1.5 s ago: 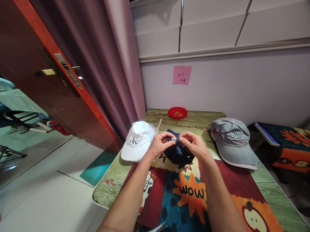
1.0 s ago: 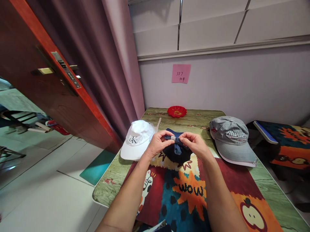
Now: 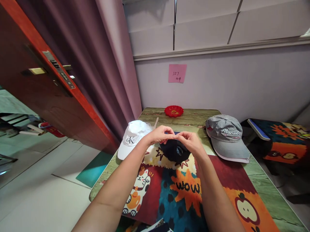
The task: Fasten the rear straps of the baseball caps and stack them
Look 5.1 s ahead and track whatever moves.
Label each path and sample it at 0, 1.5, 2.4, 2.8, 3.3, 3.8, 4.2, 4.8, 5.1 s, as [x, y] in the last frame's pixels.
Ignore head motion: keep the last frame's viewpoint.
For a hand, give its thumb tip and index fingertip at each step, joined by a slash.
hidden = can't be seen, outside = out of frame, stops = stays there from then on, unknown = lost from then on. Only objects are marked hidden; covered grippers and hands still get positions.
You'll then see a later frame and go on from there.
navy baseball cap: [175, 149] [175, 149] [173, 143] [171, 139] [166, 140] [173, 142] [229, 97] [226, 126] [232, 106]
left hand: [179, 137]/[174, 138] [175, 140]/[175, 138] [169, 132]/[168, 132] [158, 119]/[164, 122] [150, 120]/[164, 119] [154, 125]/[166, 126] [176, 157]/[176, 157] stops
right hand: [175, 136]/[176, 140] [176, 137]/[179, 142] [183, 145]/[183, 146] [188, 121]/[185, 123] [195, 123]/[183, 125] [190, 158]/[188, 152] [248, 112]/[247, 110] [245, 135]/[244, 135] [254, 114]/[250, 113]

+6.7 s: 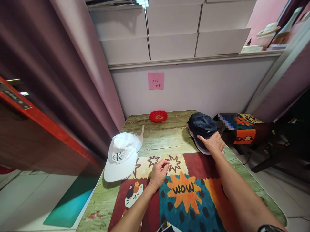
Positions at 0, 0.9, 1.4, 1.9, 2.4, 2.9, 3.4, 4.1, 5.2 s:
white CK baseball cap: [122, 156] [122, 156] [123, 158] [121, 148] [159, 156] [163, 158] [162, 157] [162, 144] [167, 153]
left hand: [169, 166]/[170, 166] [170, 167]/[171, 168] [117, 146]/[116, 148] [118, 139]/[115, 142] [151, 139]/[148, 143] [137, 145]/[154, 142] [136, 144]/[152, 137] [143, 132]/[146, 133] [163, 151]/[161, 144]
right hand: [197, 135]/[215, 133] [172, 141]/[171, 141] [172, 139]/[171, 139] [171, 137]/[168, 137] [169, 139]/[158, 141] [178, 136]/[162, 136] [179, 136]/[162, 134] [176, 136]/[174, 131] [170, 149]/[170, 152]

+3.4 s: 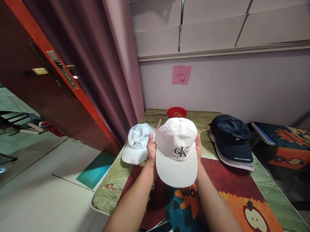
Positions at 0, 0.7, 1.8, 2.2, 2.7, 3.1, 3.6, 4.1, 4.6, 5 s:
white CK baseball cap: [176, 151] [178, 138] [182, 149] stops
left hand: [152, 132]/[168, 129] [161, 122]/[164, 124] [178, 145]/[176, 138] [179, 144]/[180, 140] [176, 141]/[180, 138] [176, 140]/[178, 136] [178, 141]/[180, 137] [179, 142]/[181, 138] stops
right hand: [198, 134]/[179, 129] [196, 133]/[194, 128] [187, 145]/[186, 148] [192, 134]/[191, 137] [190, 137]/[189, 141] [186, 137]/[185, 141] [186, 138]/[187, 144] [185, 141]/[188, 147] [186, 141]/[185, 146] [185, 141]/[185, 145]

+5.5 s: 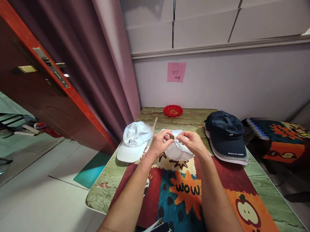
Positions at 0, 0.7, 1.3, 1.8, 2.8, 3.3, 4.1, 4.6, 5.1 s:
right hand: [178, 137]/[179, 142] [176, 136]/[178, 139] [175, 138]/[176, 141] [174, 137]/[175, 141] [177, 139]/[178, 143] [179, 139]/[179, 143] [175, 138]/[176, 143] [176, 139]/[177, 144] [183, 147]/[185, 148]

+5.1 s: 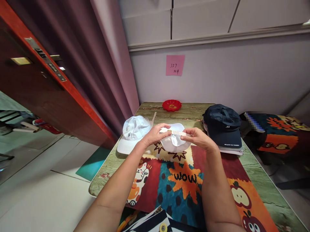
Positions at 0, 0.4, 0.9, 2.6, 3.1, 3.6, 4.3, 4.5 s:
white CK baseball cap: [175, 139] [174, 139] [173, 139] [171, 140] [163, 142] [174, 133] [183, 109] [228, 77]
left hand: [171, 133]/[171, 128] [169, 136]/[169, 132] [170, 137]/[170, 133] [148, 112]/[161, 115] [148, 121]/[160, 118] [153, 123]/[168, 120] [163, 120]/[174, 120] [179, 152]/[179, 154]
right hand: [181, 138]/[183, 140] [175, 134]/[175, 136] [172, 133]/[173, 137] [182, 122]/[178, 120] [186, 124]/[174, 123] [188, 121]/[176, 119] [202, 121]/[202, 115] [234, 107]/[239, 100]

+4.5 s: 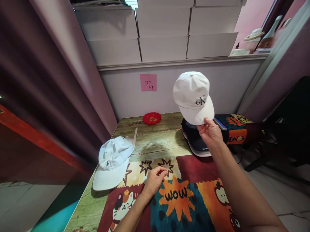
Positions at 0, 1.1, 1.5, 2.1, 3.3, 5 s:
white CK baseball cap: [193, 97] [198, 127] [200, 128] hidden [197, 135] [197, 135]
pale blue polo baseball cap: [113, 162] [113, 162] [113, 162] [113, 162] [116, 162] [156, 171]
left hand: [167, 171]/[168, 172] [165, 174]/[167, 175] [165, 174]/[167, 175] [164, 175]/[167, 175] [112, 149]/[111, 143] unknown
right hand: [203, 119]/[205, 113] [208, 135]/[209, 131] [211, 143]/[212, 143] unknown

